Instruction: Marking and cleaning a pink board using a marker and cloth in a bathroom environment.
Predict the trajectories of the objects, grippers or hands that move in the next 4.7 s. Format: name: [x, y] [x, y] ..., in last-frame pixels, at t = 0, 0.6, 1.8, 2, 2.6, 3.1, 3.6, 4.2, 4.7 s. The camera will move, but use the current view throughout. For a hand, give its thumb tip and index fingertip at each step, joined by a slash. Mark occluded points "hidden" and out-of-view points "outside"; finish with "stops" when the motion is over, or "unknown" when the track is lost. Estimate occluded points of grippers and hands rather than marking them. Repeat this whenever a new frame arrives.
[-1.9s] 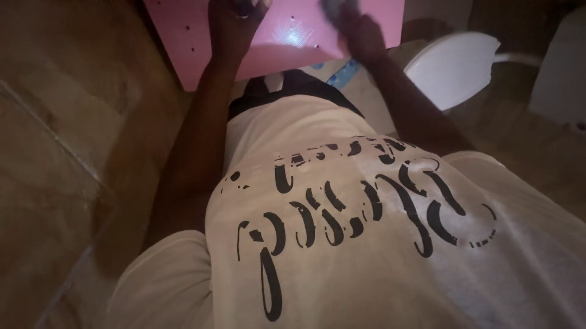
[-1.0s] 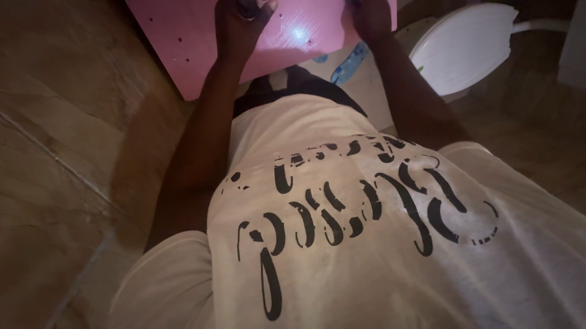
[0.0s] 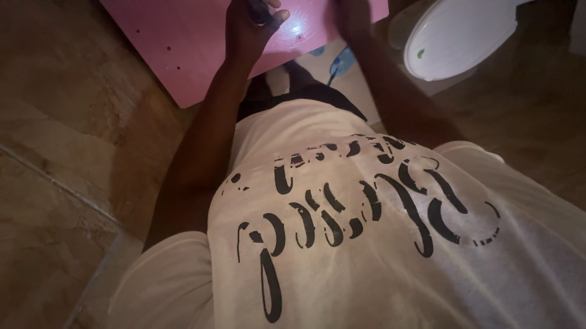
grey-green scouring sponge: [341, 5] [353, 14] outside outside [333, 23] outside [349, 5] [316, 26] outside
black marker pen: [260, 11] [258, 9] outside outside [245, 2] [243, 10] [247, 4] [249, 2] outside
left hand: [287, 13]/[274, 8] [286, 11]/[271, 8] [286, 10]/outside [288, 8]/[271, 2] [288, 10]/outside [282, 13]/[268, 3] [286, 13]/[272, 3] [292, 13]/[278, 2] [298, 7]/outside
right hand: [327, 1]/outside [354, 22]/[347, 16] [355, 5]/outside outside [342, 39]/[336, 34] outside [355, 22]/[349, 19] [325, 40]/[319, 40] outside

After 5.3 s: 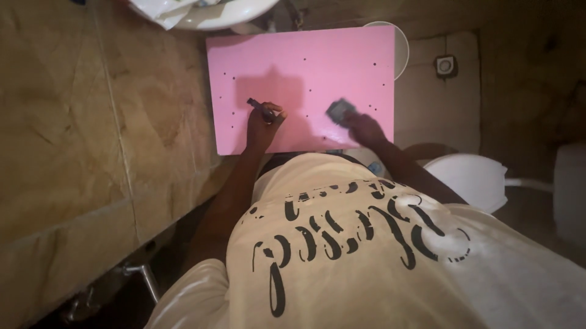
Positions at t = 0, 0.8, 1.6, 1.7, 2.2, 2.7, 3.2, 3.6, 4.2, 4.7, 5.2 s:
grey-green scouring sponge: [342, 112] [323, 116] [302, 126] [309, 127] [341, 79] [308, 129] [331, 68] [294, 119] [331, 76] [297, 132] [332, 79]
black marker pen: [261, 109] [257, 115] [257, 109] [257, 108] [252, 109] [254, 105] [251, 101] [253, 100] [250, 102] [249, 104] [251, 109]
left hand: [286, 115]/[279, 112] [282, 114]/[273, 112] [282, 110]/[273, 107] [282, 109]/[274, 106] [279, 108]/[271, 105] [279, 105]/[271, 104] [277, 104]/[270, 103] [278, 100]/[271, 99] [276, 100]/[267, 98] [276, 100]/[267, 99] [278, 105]/[269, 103]
right hand: [352, 127]/[338, 122] [330, 123]/[327, 120] [305, 130]/[304, 132] [312, 130]/[309, 132] [335, 97]/[333, 89] [309, 128]/[307, 132] [326, 88]/[325, 82] [299, 121]/[294, 123] [328, 94]/[325, 85] [301, 131]/[292, 134] [330, 96]/[327, 87]

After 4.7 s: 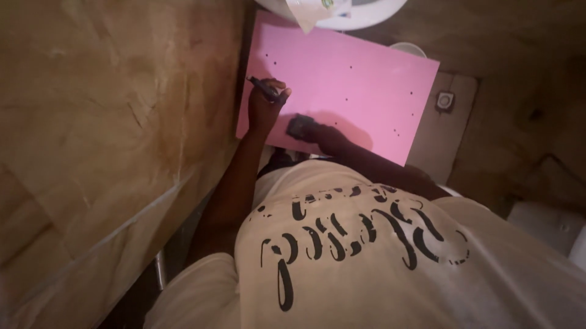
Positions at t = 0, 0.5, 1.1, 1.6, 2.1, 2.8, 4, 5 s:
grey-green scouring sponge: [301, 128] [344, 86] [325, 119] [299, 103] [332, 111] [289, 130] [333, 129] [347, 136]
black marker pen: [264, 88] [265, 93] [267, 93] [269, 92] [273, 92] [271, 92] [293, 97] [300, 103]
left hand: [291, 91]/[282, 88] [292, 96]/[283, 92] [294, 95]/[286, 91] [291, 91]/[284, 89] [295, 92]/[287, 89] [296, 92]/[288, 90] [312, 106]/[306, 100] [315, 112]/[311, 106]
right hand: [305, 128]/[295, 128] [338, 102]/[337, 93] [332, 129]/[327, 124] [309, 116]/[299, 106] [341, 122]/[330, 118] [311, 121]/[304, 118] [336, 144]/[329, 137] [343, 151]/[339, 144]

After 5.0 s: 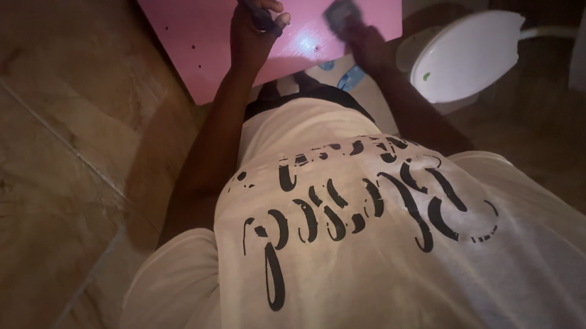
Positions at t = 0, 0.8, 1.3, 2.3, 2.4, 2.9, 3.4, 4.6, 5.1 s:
grey-green scouring sponge: [342, 16] [316, 16] [362, 24] [317, 23] [320, 23] outside outside outside outside
black marker pen: [260, 15] [272, 15] [267, 11] [249, 2] outside [243, 4] outside outside outside
left hand: [286, 17]/[276, 10] [297, 19]/[285, 12] [292, 11]/[281, 6] [286, 5]/outside [287, 3]/outside [281, 3]/outside outside outside outside
right hand: [344, 41]/[336, 34] [319, 35]/[315, 32] [356, 42]/[355, 31] [326, 49]/[317, 36] [329, 52]/[319, 37] [333, 10]/outside [291, 3]/outside outside outside

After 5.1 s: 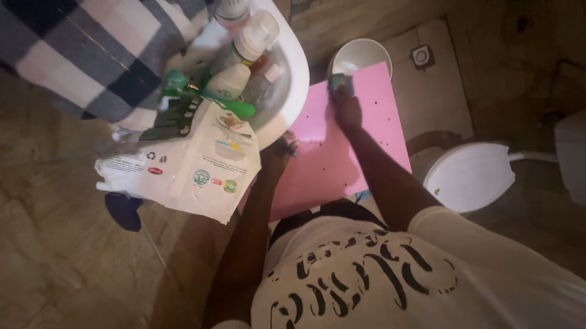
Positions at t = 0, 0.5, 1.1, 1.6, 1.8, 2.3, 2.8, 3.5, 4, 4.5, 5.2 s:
grey-green scouring sponge: [341, 86] [293, 139] [342, 101] [311, 176] [337, 142] [311, 160] [363, 128] [350, 145] [319, 165] [351, 127] [323, 138]
black marker pen: [287, 148] [279, 156] [274, 165] [286, 164] [289, 165] [279, 163] [280, 166] [297, 161] [290, 158] [288, 150] [298, 139]
left hand: [298, 144]/[291, 137] [283, 147]/[281, 146] [296, 160]/[287, 158] [308, 163]/[299, 161] [311, 165]/[301, 162] [303, 157]/[294, 155] [303, 164]/[293, 162] [316, 166]/[307, 161] [311, 165]/[304, 158] [308, 154]/[301, 145] [320, 144]/[314, 137]
right hand: [332, 101]/[331, 93] [306, 150]/[292, 152] [336, 116]/[336, 106] [319, 179]/[314, 176] [344, 150]/[339, 146] [321, 163]/[315, 161] [363, 139]/[360, 134] [359, 163]/[345, 155] [322, 177]/[318, 167] [350, 142]/[346, 136] [321, 152]/[317, 144]

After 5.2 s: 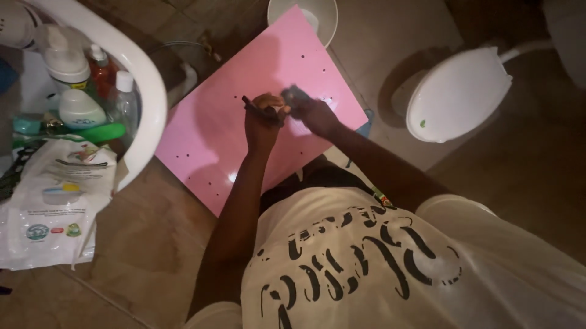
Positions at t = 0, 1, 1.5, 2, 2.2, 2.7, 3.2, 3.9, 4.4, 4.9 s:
grey-green scouring sponge: [295, 98] [323, 90] [291, 73] [309, 45] [331, 65] [314, 140] [321, 108] [329, 112] [300, 124] [288, 148]
black marker pen: [262, 111] [264, 96] [267, 94] [263, 85] [264, 88] [260, 128] [239, 170] [228, 173] [220, 160] [216, 154]
left hand: [289, 109]/[280, 104] [290, 95]/[278, 89] [292, 95]/[282, 90] [290, 88]/[280, 83] [288, 92]/[279, 87] [286, 126]/[276, 122] [265, 161]/[259, 161] [252, 170]/[245, 167] [240, 159]/[233, 153] [237, 154]/[230, 150]
right hand: [297, 115]/[291, 106] [330, 109]/[318, 98] [299, 95]/[286, 86] [311, 67]/[300, 55] [327, 85]/[322, 73] [323, 147]/[314, 142] [327, 124]/[315, 119] [333, 128]/[325, 122] [308, 125]/[303, 118] [303, 149]/[291, 142]

